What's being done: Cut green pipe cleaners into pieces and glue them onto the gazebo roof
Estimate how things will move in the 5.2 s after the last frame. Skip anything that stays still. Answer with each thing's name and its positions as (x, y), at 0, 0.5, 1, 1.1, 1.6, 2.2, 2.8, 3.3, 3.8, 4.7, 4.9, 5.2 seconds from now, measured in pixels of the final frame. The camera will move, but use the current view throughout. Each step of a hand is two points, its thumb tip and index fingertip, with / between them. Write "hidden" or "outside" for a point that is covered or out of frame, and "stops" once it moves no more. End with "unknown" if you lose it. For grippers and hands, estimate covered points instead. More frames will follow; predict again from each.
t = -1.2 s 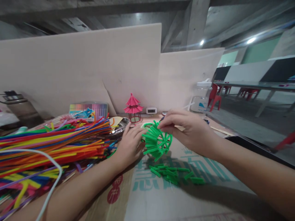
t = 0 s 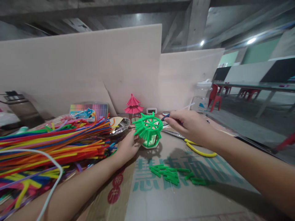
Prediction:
green pipe cleaner gazebo: (149, 130) (149, 129) (149, 130) (149, 131) (145, 127) (145, 126) (146, 127) (144, 126) stops
left hand: (143, 139)/(146, 130) (142, 140)/(147, 130) (142, 141)/(147, 132) (142, 141)/(146, 132) (143, 136)/(143, 130) (144, 134)/(144, 131) (145, 138)/(144, 134) (143, 133)/(141, 135) (143, 132)/(142, 131) (143, 132)/(142, 133) (142, 133)/(141, 135) (142, 137)/(141, 134)
right hand: (166, 120)/(170, 127) (166, 122)/(166, 126) (166, 123)/(162, 125) (166, 122)/(162, 125) (165, 132)/(163, 132) (160, 136)/(162, 141) (160, 139)/(157, 139) (163, 121)/(165, 125) (176, 123)/(177, 124) (158, 133)/(160, 138) stops

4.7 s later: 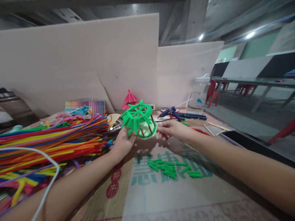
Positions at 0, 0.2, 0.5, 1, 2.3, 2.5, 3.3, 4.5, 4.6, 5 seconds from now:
right hand: (156, 129)/(158, 134) (156, 129)/(158, 133) (155, 131)/(157, 135) (156, 131)/(159, 135) (164, 116)/(168, 119) (164, 113)/(170, 118) (164, 118)/(165, 118) (186, 130)/(184, 131) (187, 129)/(184, 131) (188, 134)/(190, 136)

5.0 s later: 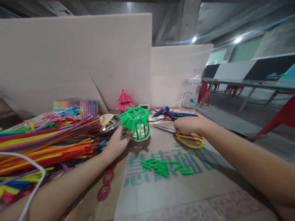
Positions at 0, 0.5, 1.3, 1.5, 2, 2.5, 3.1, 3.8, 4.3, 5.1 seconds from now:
green pipe cleaner gazebo: (137, 123) (137, 123) (136, 124) (136, 124) (137, 124) (137, 124) (138, 125) (139, 126) (139, 126) (141, 130)
left hand: (134, 130)/(133, 127) (134, 130)/(133, 128) (134, 131)/(133, 128) (134, 131)/(132, 129) (134, 132)/(132, 128) (134, 132)/(133, 127) (134, 133)/(135, 124) (135, 133)/(135, 125) (134, 133)/(135, 126) (137, 137)/(137, 134)
right hand: (181, 134)/(183, 135) (175, 131)/(178, 133) (163, 122)/(166, 128) (166, 123)/(162, 127) (164, 112)/(166, 114) (155, 116)/(160, 118) (155, 134)/(157, 138) (185, 104)/(192, 116) unknown

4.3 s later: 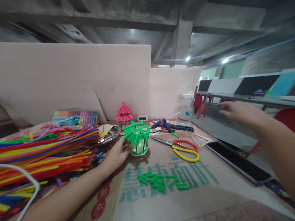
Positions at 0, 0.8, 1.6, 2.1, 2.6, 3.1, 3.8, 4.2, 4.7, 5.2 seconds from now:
left hand: (133, 145)/(133, 138) (136, 149)/(135, 146) (137, 149)/(137, 144) (137, 149)/(137, 144) (135, 154)/(134, 148) (150, 166)/(153, 157) (146, 162)/(147, 166) (149, 163)/(150, 166) (153, 167)/(152, 169) (146, 159)/(145, 167)

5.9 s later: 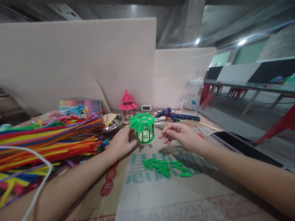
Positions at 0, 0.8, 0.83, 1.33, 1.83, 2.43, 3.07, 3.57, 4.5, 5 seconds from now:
right hand: (164, 130)/(165, 135) (160, 145)/(160, 146) (160, 145)/(160, 146) (210, 163)/(223, 186) (165, 181)/(161, 181) outside (166, 169)/(164, 172) (174, 172)/(170, 167) (167, 166)/(165, 169) (183, 170)/(184, 174)

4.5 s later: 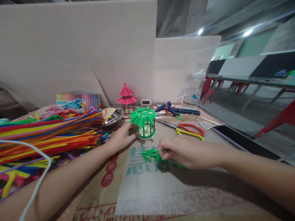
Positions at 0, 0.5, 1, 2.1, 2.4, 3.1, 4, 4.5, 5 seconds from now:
blue hot glue gun: (165, 107) (165, 107) (165, 107) (173, 123) (171, 130) stops
right hand: (166, 158)/(164, 161) (182, 162)/(183, 166) unknown

